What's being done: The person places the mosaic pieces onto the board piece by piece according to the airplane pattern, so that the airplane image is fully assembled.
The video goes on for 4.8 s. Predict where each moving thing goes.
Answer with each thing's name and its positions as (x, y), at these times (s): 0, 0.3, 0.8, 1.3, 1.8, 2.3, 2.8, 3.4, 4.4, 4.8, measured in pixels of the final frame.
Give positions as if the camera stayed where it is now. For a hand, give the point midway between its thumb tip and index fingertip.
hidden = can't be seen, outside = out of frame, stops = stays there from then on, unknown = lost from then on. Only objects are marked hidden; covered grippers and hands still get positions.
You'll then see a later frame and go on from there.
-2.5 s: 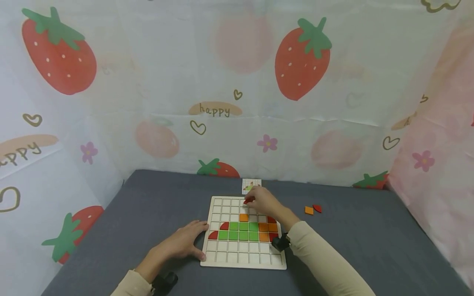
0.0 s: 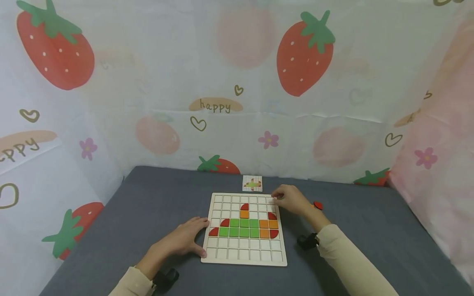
orange square mosaic piece: hidden hidden hidden (307, 206) (309, 206) (308, 205) (308, 205) (302, 207) (280, 220) (271, 225)
right hand: (267, 196) (281, 197) (294, 200) (298, 203) (300, 203) (299, 203) (300, 203) (294, 203) (273, 216) (264, 221)

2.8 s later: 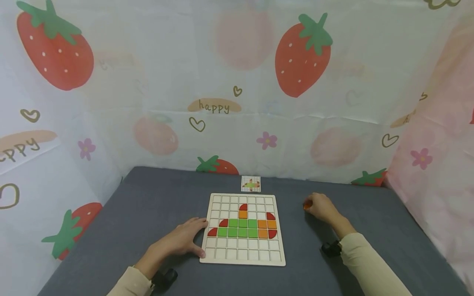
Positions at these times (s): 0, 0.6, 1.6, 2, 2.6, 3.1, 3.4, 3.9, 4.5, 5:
orange square mosaic piece: (306, 206) (300, 207) (279, 220) (269, 225) (255, 230) (246, 235) (243, 239) (241, 242) stops
right hand: (298, 203) (292, 203) (271, 216) (263, 221) (248, 226) (240, 232) (237, 235) (237, 239) (237, 238) (246, 227)

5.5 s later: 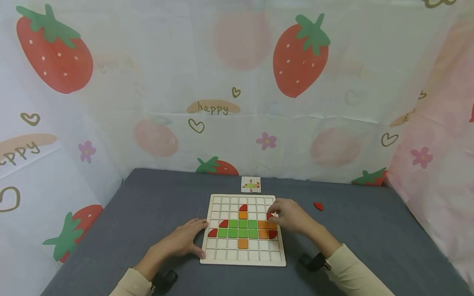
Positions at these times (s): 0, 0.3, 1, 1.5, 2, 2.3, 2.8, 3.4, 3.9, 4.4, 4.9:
red quarter-circle mosaic piece: (318, 206) (318, 206) hidden hidden (315, 204) (316, 204) (317, 204) (317, 204) (312, 207) (303, 213) (294, 218)
right hand: (263, 214) (274, 206) (290, 195) (302, 196) (305, 201) (307, 202) (307, 202) (307, 204) (303, 204) (293, 211) (284, 216)

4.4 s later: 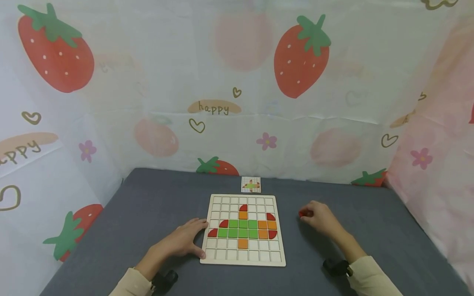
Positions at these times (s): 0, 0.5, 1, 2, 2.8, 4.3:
red quarter-circle mosaic piece: (303, 213) (294, 218) (285, 223) (260, 236) (245, 247) (243, 253)
right hand: (293, 211) (284, 216) (276, 221) (254, 232) (239, 243) (238, 246)

